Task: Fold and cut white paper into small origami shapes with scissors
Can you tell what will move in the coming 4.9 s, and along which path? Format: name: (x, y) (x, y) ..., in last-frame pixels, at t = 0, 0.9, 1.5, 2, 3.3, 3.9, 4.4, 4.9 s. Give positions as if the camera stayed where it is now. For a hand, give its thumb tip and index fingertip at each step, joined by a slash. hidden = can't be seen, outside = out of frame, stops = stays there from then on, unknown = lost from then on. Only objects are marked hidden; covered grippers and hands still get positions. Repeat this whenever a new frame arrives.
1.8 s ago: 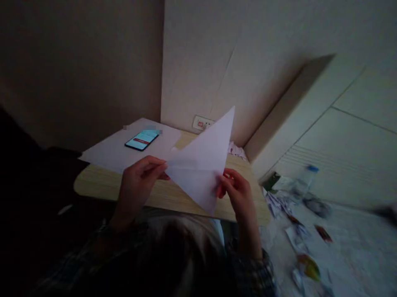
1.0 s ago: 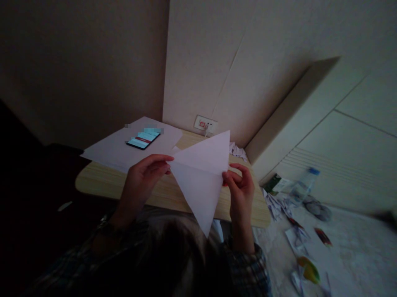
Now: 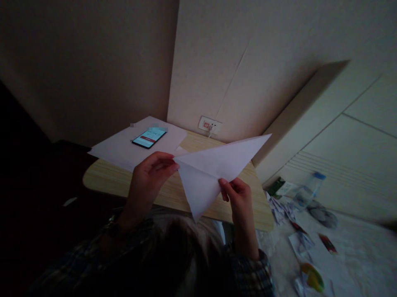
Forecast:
white creased paper sheet: (206, 169) (138, 144) (176, 147) (175, 151) (195, 150) (180, 152) (162, 148) (140, 142)
red-handled scissors: hidden (214, 164) (214, 164) (219, 174) (233, 166) (226, 168) (215, 183) (204, 187)
left hand: (180, 164)/(175, 162) (201, 168)/(216, 169) (175, 158)/(171, 153) (172, 157)/(165, 143) (177, 161)/(176, 164) (195, 170)/(190, 173) unknown
right hand: (220, 178)/(223, 192) (215, 172)/(212, 175) (231, 171)/(224, 172) (220, 175)/(220, 171) (219, 167)/(228, 166) (210, 170)/(220, 169) (218, 185)/(205, 185) (199, 191)/(195, 190)

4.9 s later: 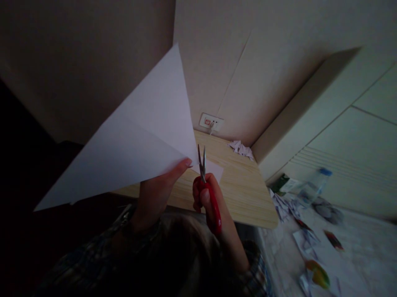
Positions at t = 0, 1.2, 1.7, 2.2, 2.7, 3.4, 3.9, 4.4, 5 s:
white creased paper sheet: (140, 140) (144, 141) (156, 145) (192, 167) (212, 175) (214, 175) (214, 173) (209, 171) (202, 160)
red-handled scissors: (205, 185) (204, 186) (213, 175) (221, 194) stops
left hand: (188, 158)/(179, 153) (190, 160)/(179, 153) (193, 168)/(186, 160) unknown
right hand: (201, 189)/(197, 188) (200, 187)/(198, 189) (209, 177)/(216, 175) (229, 175)/(223, 177) (234, 175)/(232, 184) (264, 175)/(232, 165) (224, 185)/(224, 169) (232, 186)/(231, 170) (234, 183)/(233, 173)

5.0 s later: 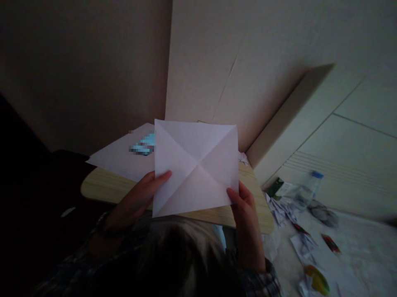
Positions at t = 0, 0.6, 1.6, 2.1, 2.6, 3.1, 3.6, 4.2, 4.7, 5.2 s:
white creased paper sheet: (197, 167) (199, 167) (202, 179) (198, 181) (194, 187) (195, 200) (194, 185) (198, 201) (202, 174) (200, 177)
left hand: (174, 170)/(175, 173) (172, 174)/(174, 175) (174, 180)/(172, 184) (174, 182)/(172, 184) (173, 181)/(172, 183) (170, 186)/(169, 184) unknown
right hand: (228, 188)/(227, 179) (228, 191)/(228, 181) (229, 191)/(226, 192) (226, 192)/(223, 189) (228, 190)/(222, 186) (229, 186)/(226, 181) (228, 184)/(224, 180) (227, 181)/(224, 178) (234, 182)/(213, 178) (209, 183)/(209, 181)

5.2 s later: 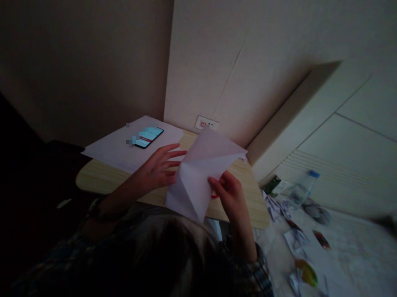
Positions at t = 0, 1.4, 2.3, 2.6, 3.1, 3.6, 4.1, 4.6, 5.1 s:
white creased paper sheet: (200, 172) (192, 187) (194, 187) (193, 187) (197, 184) (199, 183) (198, 185) (192, 184) (188, 177)
left hand: (177, 179)/(180, 147) (198, 170)/(193, 155) (201, 169)/(195, 152) (202, 168)/(196, 152) (203, 169)/(197, 153) (204, 166)/(198, 155) (194, 151)/(186, 149) (185, 138)/(183, 139) (188, 143)/(187, 148)
right hand: (209, 178)/(208, 176) (222, 159)/(218, 165) (225, 159)/(221, 167) (226, 160)/(224, 170) (233, 157)/(229, 164) (233, 159)/(229, 164) (235, 164)/(232, 174) (231, 167)/(229, 176) (220, 169)/(221, 171)

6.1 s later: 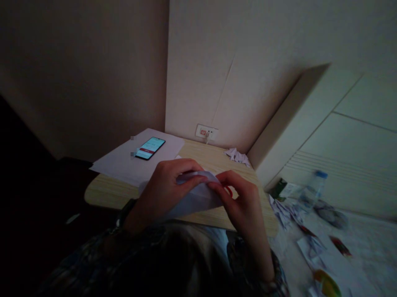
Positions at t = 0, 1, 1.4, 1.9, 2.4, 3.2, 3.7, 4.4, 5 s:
white creased paper sheet: (195, 198) (207, 204) (204, 195) (211, 191) (208, 192) (200, 163) (199, 169) (185, 164) (173, 163)
left hand: (208, 175)/(205, 182) (210, 184)/(208, 190) (190, 179)/(187, 184) (175, 175)/(173, 181) (173, 173)/(168, 180) (183, 162)/(182, 162) (191, 171)/(189, 165) (187, 170)/(182, 165) (174, 161)/(172, 158)
right hand: (210, 182)/(212, 189) (224, 181)/(225, 191) (247, 179)/(247, 185) (259, 178)/(262, 183) (257, 178)/(259, 182) (227, 179)/(226, 173) (215, 180)/(213, 194) (202, 190)/(208, 204) (198, 192)/(203, 205)

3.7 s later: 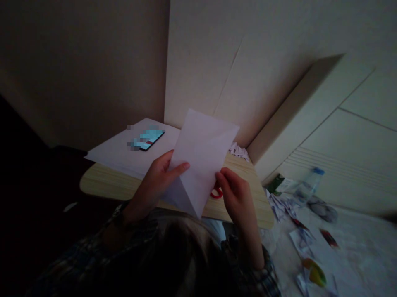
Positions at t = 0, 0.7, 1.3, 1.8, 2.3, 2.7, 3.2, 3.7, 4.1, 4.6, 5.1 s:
white creased paper sheet: (200, 161) (186, 156) (173, 154) (171, 154) (183, 163) (197, 171) (200, 192) (201, 194) (202, 196) (204, 199) (203, 200)
left hand: (192, 163)/(189, 157) (188, 161)/(182, 156) (173, 152)/(172, 149) (169, 150)/(169, 147) (162, 147)/(159, 139) (156, 151)/(152, 132) (212, 168)/(215, 171) (212, 171)/(216, 175) (212, 170)/(215, 175) (214, 177)/(218, 176) (209, 175)/(215, 177)
right hand: (216, 173)/(214, 187) (203, 183)/(207, 197) (199, 185)/(203, 198) (200, 182)/(200, 188) (225, 180)/(227, 189) (235, 174)/(238, 186) (218, 177)/(222, 191) stops

